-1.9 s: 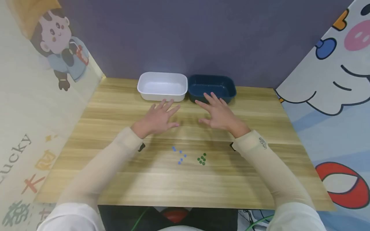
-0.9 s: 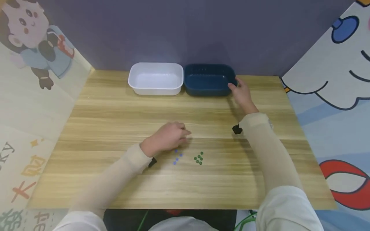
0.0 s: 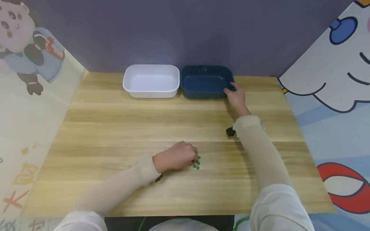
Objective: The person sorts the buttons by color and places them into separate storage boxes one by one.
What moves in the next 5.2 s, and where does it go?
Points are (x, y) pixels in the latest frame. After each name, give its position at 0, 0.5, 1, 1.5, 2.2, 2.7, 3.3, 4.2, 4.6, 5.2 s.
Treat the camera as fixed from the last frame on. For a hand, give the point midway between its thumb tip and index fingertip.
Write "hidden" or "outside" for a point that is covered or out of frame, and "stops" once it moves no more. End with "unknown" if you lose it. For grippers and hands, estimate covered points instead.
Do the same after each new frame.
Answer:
dark blue storage box: (207, 81) (207, 82) (208, 83) (207, 85) (208, 89) (208, 91) (207, 93) (209, 96) stops
small green button: hidden hidden (195, 152) (189, 126) (185, 106) (185, 98) (185, 96) (193, 91) hidden hidden
left hand: (195, 165) (195, 165) (196, 155) (190, 128) (185, 106) (186, 98) (186, 95) (195, 91) (195, 108) (201, 144)
right hand: (230, 84) (231, 85) (233, 86) (233, 87) (233, 92) (234, 93) (234, 97) stops

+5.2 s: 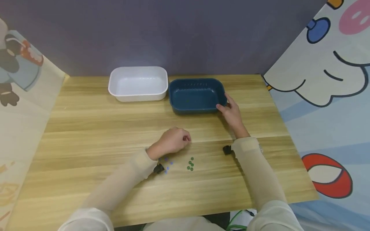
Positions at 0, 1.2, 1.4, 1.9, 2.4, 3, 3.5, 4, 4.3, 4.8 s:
small green button: (192, 158) (192, 159) (192, 159) (195, 151) (194, 142) (190, 129) (189, 124) (187, 117) (186, 112) (185, 105)
left hand: (191, 144) (194, 163) (193, 163) (196, 153) (196, 144) (191, 130) (190, 125) (188, 117) (188, 112) (186, 104)

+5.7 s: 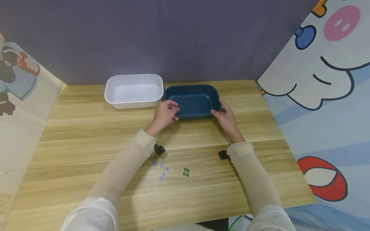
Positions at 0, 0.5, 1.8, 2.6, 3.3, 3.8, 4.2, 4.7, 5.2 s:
left hand: (179, 107) (179, 108) (182, 121) (186, 138) (187, 155) (187, 164) (186, 168) (189, 171) (188, 172)

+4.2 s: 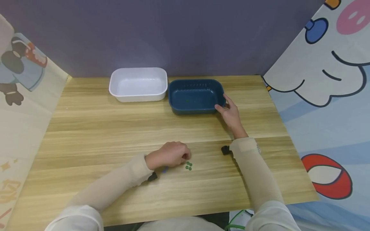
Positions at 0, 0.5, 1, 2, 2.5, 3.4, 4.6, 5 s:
small green button: (188, 163) (188, 163) (189, 163) (195, 153) (197, 147) (195, 138) (191, 120) (189, 114)
left hand: (188, 163) (191, 165) (190, 166) (196, 155) (198, 148) (197, 139) (192, 122) (190, 114)

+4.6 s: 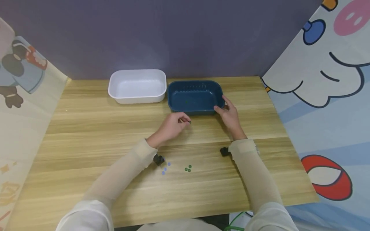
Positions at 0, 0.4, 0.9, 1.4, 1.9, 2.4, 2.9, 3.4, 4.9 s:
small green button: (190, 122) (188, 115) (188, 105) hidden hidden hidden (187, 106) stops
left hand: (192, 123) (189, 115) (190, 103) (187, 100) (188, 102) (189, 109) (191, 122) (192, 140) (185, 169)

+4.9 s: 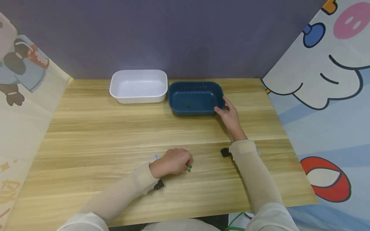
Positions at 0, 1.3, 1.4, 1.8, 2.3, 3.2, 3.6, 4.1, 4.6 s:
small green button: hidden (188, 160) (189, 154) (187, 139) (183, 121) (182, 97) (183, 97) hidden hidden
left hand: (186, 169) (185, 162) (188, 157) (188, 141) (184, 123) (184, 96) (184, 96) (185, 97) (183, 115)

